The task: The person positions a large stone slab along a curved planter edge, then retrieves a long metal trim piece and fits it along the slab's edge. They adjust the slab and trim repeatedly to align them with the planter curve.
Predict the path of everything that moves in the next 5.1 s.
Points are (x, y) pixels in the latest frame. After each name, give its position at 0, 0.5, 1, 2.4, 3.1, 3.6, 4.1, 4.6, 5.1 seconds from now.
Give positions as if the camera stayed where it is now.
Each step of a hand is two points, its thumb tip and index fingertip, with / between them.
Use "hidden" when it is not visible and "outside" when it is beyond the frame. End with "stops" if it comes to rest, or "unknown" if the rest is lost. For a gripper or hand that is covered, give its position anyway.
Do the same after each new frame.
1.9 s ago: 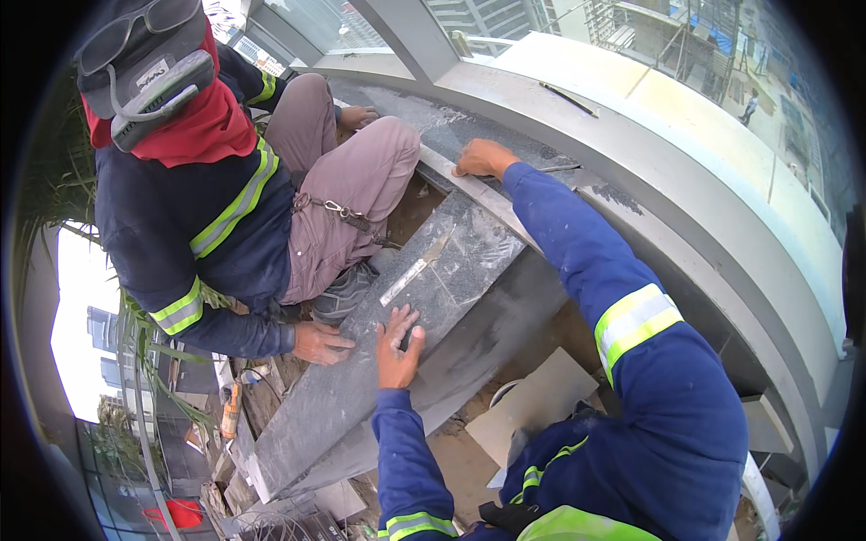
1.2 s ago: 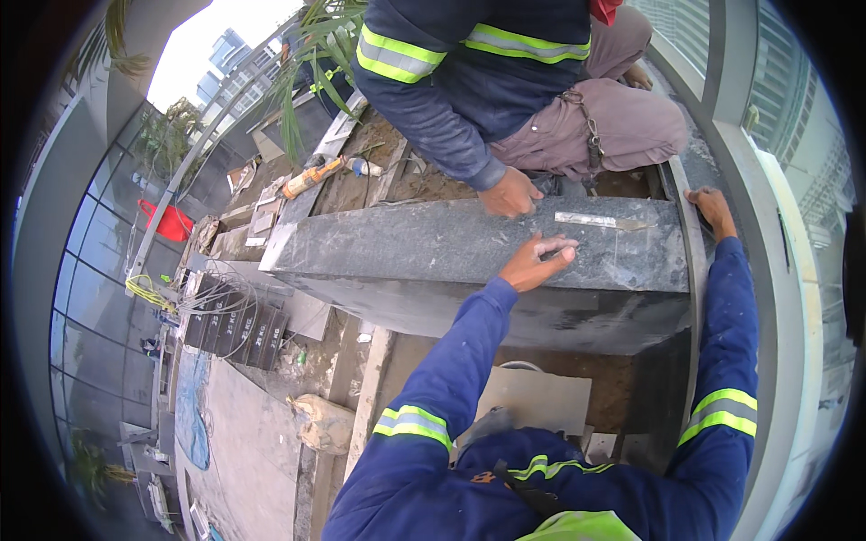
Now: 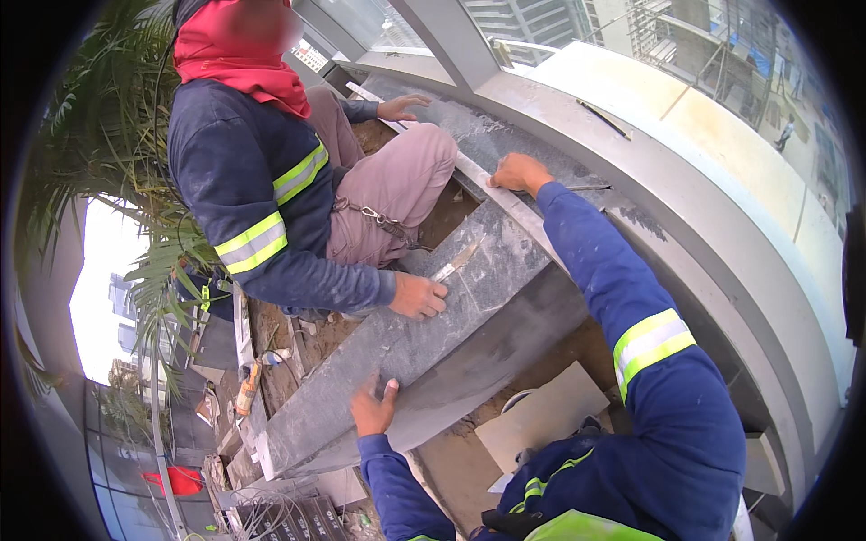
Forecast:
long metal trim bar: (516, 208) (512, 204) (537, 197) (551, 242) stops
tape measure: (245, 372) (245, 372) (245, 372) (244, 371) (264, 402) (322, 249) stops
left hand: (395, 383)/(377, 371) (408, 383)/(388, 373) (316, 377)/(288, 378) (258, 370)/(249, 372) (293, 398)/(278, 384) (395, 383)/(381, 354) (359, 419)/(342, 409) (361, 412)/(344, 408) (365, 404)/(348, 398)
right hand: (494, 185)/(504, 177) (495, 183)/(506, 176) (500, 174)/(515, 173) (511, 434)/(518, 432) (501, 469)/(518, 464) (493, 470)/(513, 459) (564, 373)/(571, 350) (538, 432)/(541, 413) outside/(431, 531)

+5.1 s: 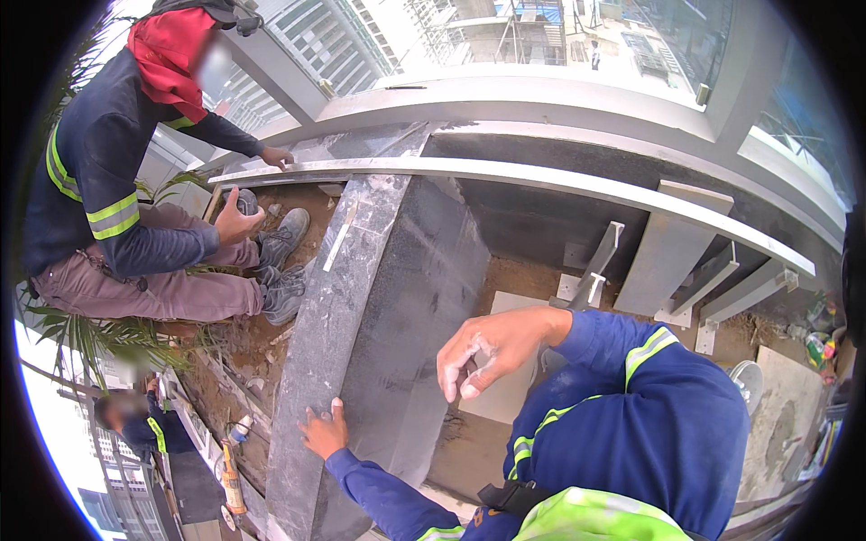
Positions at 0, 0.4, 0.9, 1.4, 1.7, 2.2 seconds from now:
left hand: (337, 402)/(321, 415) (340, 406)/(322, 419) (341, 408)/(321, 423) (338, 412)/(317, 431) (350, 415)/(333, 432) (344, 398)/(324, 416)
right hand: (476, 402)/(460, 399) (608, 523)/(571, 529) (587, 373)/(561, 382) (276, 327)/(254, 311) (280, 314)/(257, 300) (291, 289)/(266, 276)

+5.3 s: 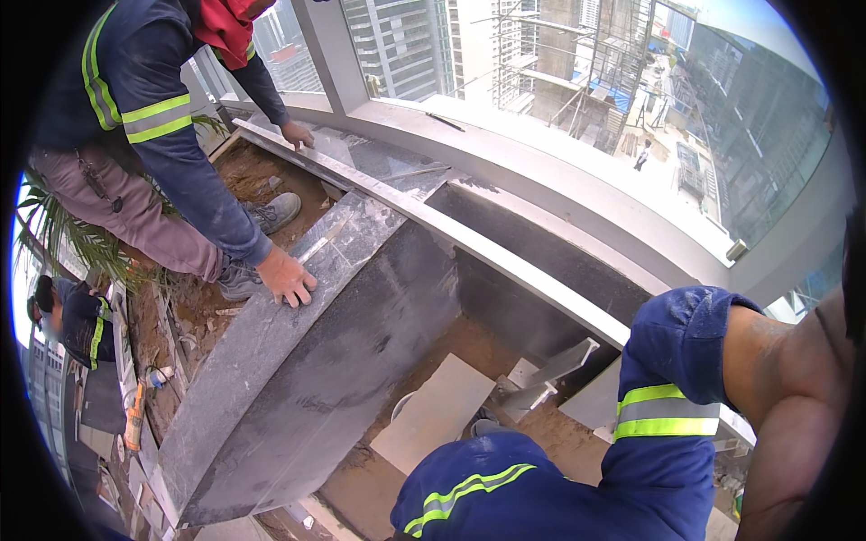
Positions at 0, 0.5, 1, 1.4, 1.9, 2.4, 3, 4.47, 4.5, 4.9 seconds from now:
right hand: (837, 309)/(842, 249) (534, 335)/(506, 289) (523, 443)/(513, 461) (490, 412)/(485, 419) (542, 308)/(547, 288) (548, 301)/(535, 291) (541, 303)/(547, 285) (494, 329)/(499, 322) (490, 332)/(493, 327) (423, 202)/(422, 197)

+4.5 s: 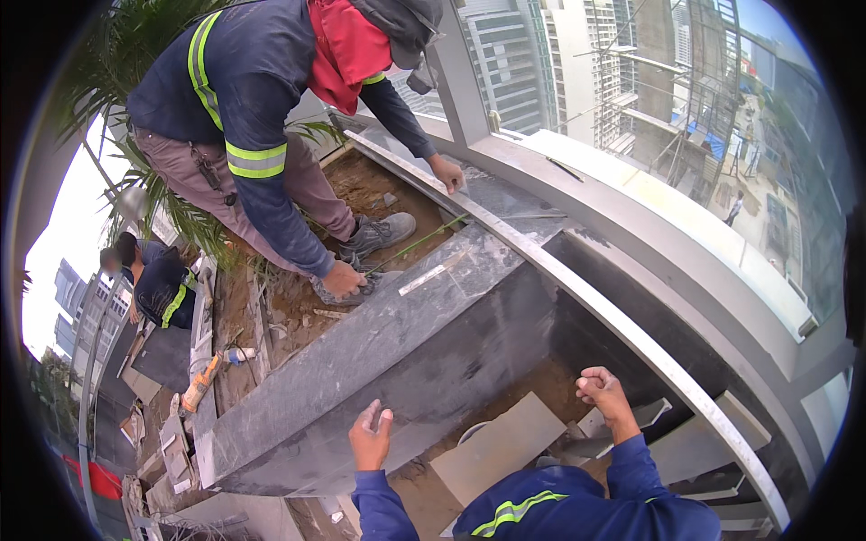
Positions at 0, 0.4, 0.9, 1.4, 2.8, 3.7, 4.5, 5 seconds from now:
long metal trim bar: (517, 239) (519, 243) (506, 238) (498, 237) (501, 240) (496, 236) (494, 235) (485, 235)
left hand: (388, 414)/(376, 403) (378, 388)/(358, 381) (378, 389)/(358, 386) (379, 389)/(358, 391) stops
right hand: (581, 380)/(583, 376) (543, 249)/(541, 244) (490, 216)/(494, 214) (485, 218)/(500, 218) (473, 210)/(487, 213) (473, 210)/(488, 214) (473, 211)/(487, 212) (472, 210)/(486, 207)

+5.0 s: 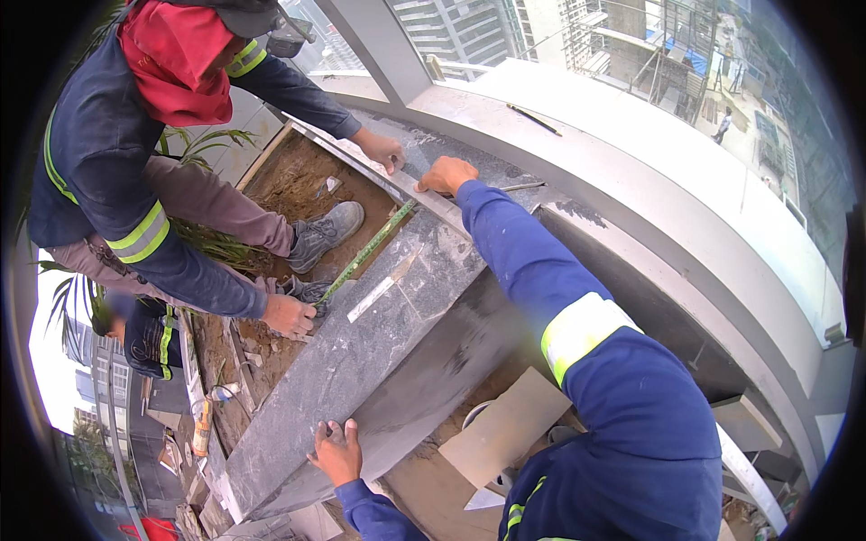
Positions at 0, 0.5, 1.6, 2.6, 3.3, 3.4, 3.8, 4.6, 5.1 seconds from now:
long metal trim bar: (445, 211) (447, 210) (453, 211) (467, 200) (467, 188) (469, 188) (473, 193) (471, 208) (467, 212)
left hand: (352, 424)/(335, 425) (353, 425)/(337, 426) (357, 425)/(339, 426) (363, 416)/(344, 417) (362, 410)/(345, 412) (363, 410)/(346, 412) (361, 411)/(345, 413) (360, 422)/(343, 422) (357, 424)/(341, 424)
right hand: (421, 189)/(440, 178) (421, 190)/(438, 181) (424, 190)/(440, 183) (428, 175)/(445, 178) (433, 164)/(448, 170) (433, 165)/(448, 170) (431, 169)/(448, 172) (426, 182)/(447, 183) (424, 187)/(443, 184)

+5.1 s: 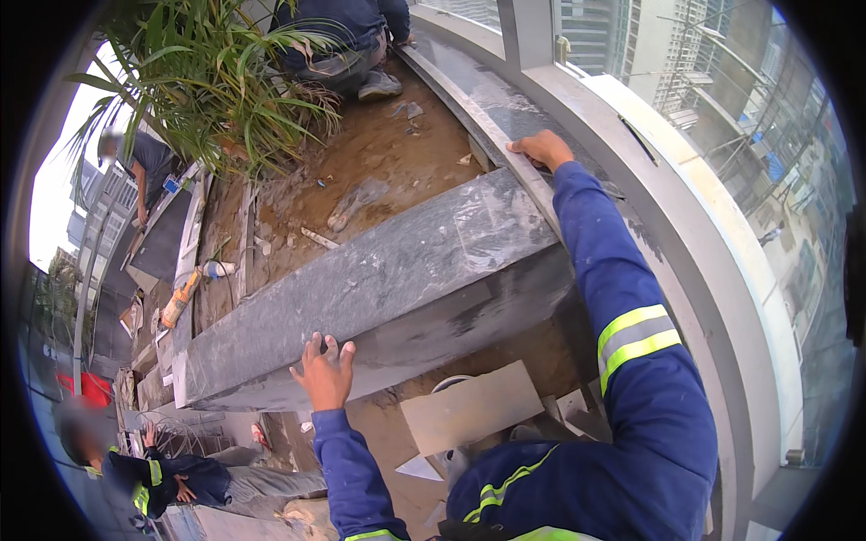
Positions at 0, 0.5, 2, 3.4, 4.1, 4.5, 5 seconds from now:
long metal trim bar: (539, 191) (526, 185) (509, 177) (517, 181) (535, 190) stops
left hand: (351, 348)/(332, 342) (346, 350)/(326, 344) (338, 352)/(310, 342) (348, 352)/(324, 349) (356, 350)/(333, 343) stops

